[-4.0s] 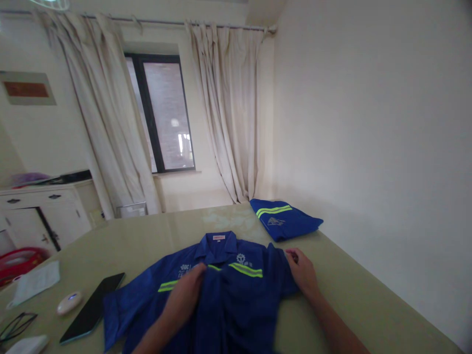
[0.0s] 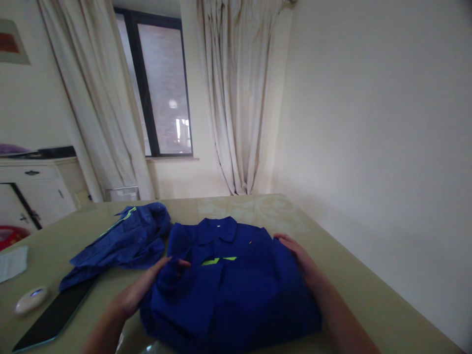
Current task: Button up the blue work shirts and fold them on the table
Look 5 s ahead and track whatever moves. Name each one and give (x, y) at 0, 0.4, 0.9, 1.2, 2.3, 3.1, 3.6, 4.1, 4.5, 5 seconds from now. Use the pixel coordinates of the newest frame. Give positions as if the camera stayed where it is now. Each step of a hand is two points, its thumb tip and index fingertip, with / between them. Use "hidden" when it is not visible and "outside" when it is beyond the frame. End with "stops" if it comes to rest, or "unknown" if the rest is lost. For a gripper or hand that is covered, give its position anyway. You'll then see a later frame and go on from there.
blue work shirt with reflective stripes: (229, 283) (224, 280) (228, 270) (216, 283) (219, 256) (221, 284) (229, 280) (229, 274) (231, 277) (227, 269)
left hand: (175, 259)/(186, 264) (197, 304)/(208, 272) (161, 294)/(171, 284) outside/(212, 311) (188, 308)/(203, 294) unknown
right hand: (280, 238)/(274, 236) (247, 270)/(245, 250) (328, 268)/(317, 250) (304, 305)/(289, 296) (238, 263)/(241, 245) (234, 258)/(242, 252) (264, 249)/(263, 249) (290, 232)/(306, 222) (227, 270)/(233, 251) (233, 231)/(232, 223)

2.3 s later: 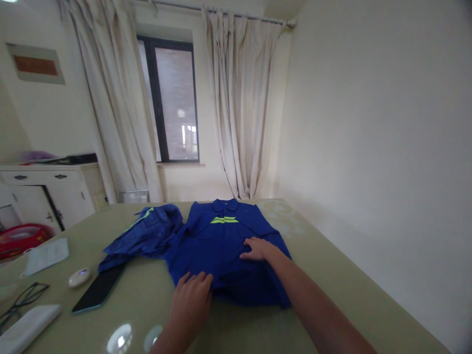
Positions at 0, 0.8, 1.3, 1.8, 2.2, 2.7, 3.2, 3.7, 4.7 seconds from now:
blue work shirt with reflective stripes: (225, 251) (226, 276) (233, 272) (233, 265) (235, 270) (231, 263) (231, 251) stops
right hand: (241, 258)/(243, 244) (238, 254)/(245, 249) (264, 247)/(263, 247) (287, 233)/(301, 224) (231, 263)/(236, 248) (236, 230)/(235, 224) (220, 303)/(223, 290) (233, 289)/(230, 281) (232, 266)/(229, 263)

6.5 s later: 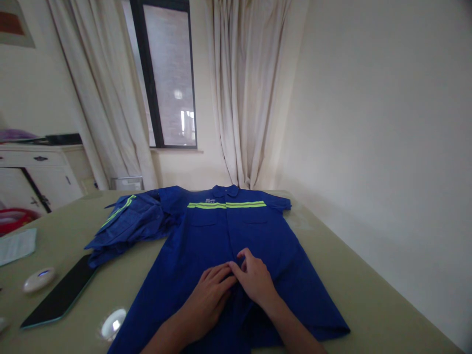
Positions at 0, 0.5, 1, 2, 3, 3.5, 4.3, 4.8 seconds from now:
blue work shirt with reflective stripes: (229, 256) (230, 257) (231, 255) (230, 261) (232, 263) (231, 268) stops
left hand: (227, 291)/(246, 277) (226, 270)/(233, 276) (229, 260)/(229, 267) (228, 274)/(235, 277) (231, 263)/(230, 269) (229, 254)/(230, 261) stops
right hand: (232, 264)/(236, 260) (246, 265)/(239, 264) (235, 273)/(232, 274) (244, 272)/(235, 256) (236, 269)/(235, 265) (234, 260)/(233, 262) (233, 264)/(230, 264) (233, 263)/(228, 267)

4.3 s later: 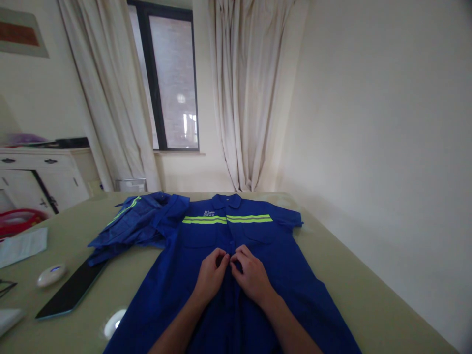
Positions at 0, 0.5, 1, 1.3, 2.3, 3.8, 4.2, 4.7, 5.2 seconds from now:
blue work shirt with reflective stripes: (230, 267) (229, 267) (231, 268) (231, 271) (230, 275) (233, 287) (234, 291) (234, 298) (234, 297)
left hand: (228, 255)/(229, 262) (228, 255)/(228, 262) (230, 260)/(235, 259) (240, 283)/(242, 267) (228, 253)/(230, 255) (228, 251)/(230, 250) (229, 247)/(235, 248) (241, 302)/(249, 275) (230, 247)/(230, 248)
right hand: (233, 264)/(230, 264) (232, 263)/(228, 267) (240, 258)/(234, 248) (241, 253)/(237, 256) (234, 257)/(232, 260) (235, 253)/(233, 258) (236, 249)/(237, 256) (235, 255)/(235, 249) (236, 250)/(233, 252)

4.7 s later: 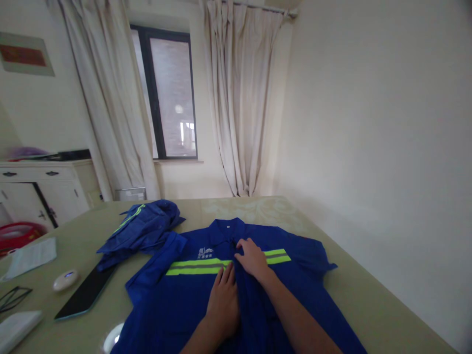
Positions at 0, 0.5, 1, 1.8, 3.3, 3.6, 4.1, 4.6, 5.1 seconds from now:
left hand: (242, 298)/(249, 274) (230, 248)/(231, 249) (230, 245)/(232, 249) (229, 249)/(232, 249) (230, 245)/(233, 248) stops

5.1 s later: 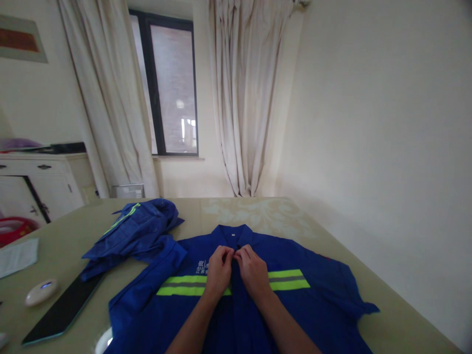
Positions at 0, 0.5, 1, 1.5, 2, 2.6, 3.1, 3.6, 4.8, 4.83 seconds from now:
blue work shirt with reflective stripes: (237, 306) (241, 309) (238, 309) (230, 307) (166, 220) (159, 224) stops
left hand: (232, 250)/(235, 255) (240, 274)/(244, 261) outside/(266, 337) (226, 279)/(230, 288) (141, 211)/(143, 208) (242, 277)/(247, 266) (244, 281)/(249, 269) (244, 277)/(245, 281) (184, 261)/(185, 244) (183, 261)/(183, 244)
right hand: (236, 254)/(235, 258) (276, 235)/(272, 237) (300, 296)/(294, 283) (330, 269)/(325, 265) (322, 273)/(318, 274) (231, 281)/(223, 269) (231, 287)/(223, 281) (227, 290)/(219, 279) (231, 300)/(245, 301) (231, 299)/(246, 302)

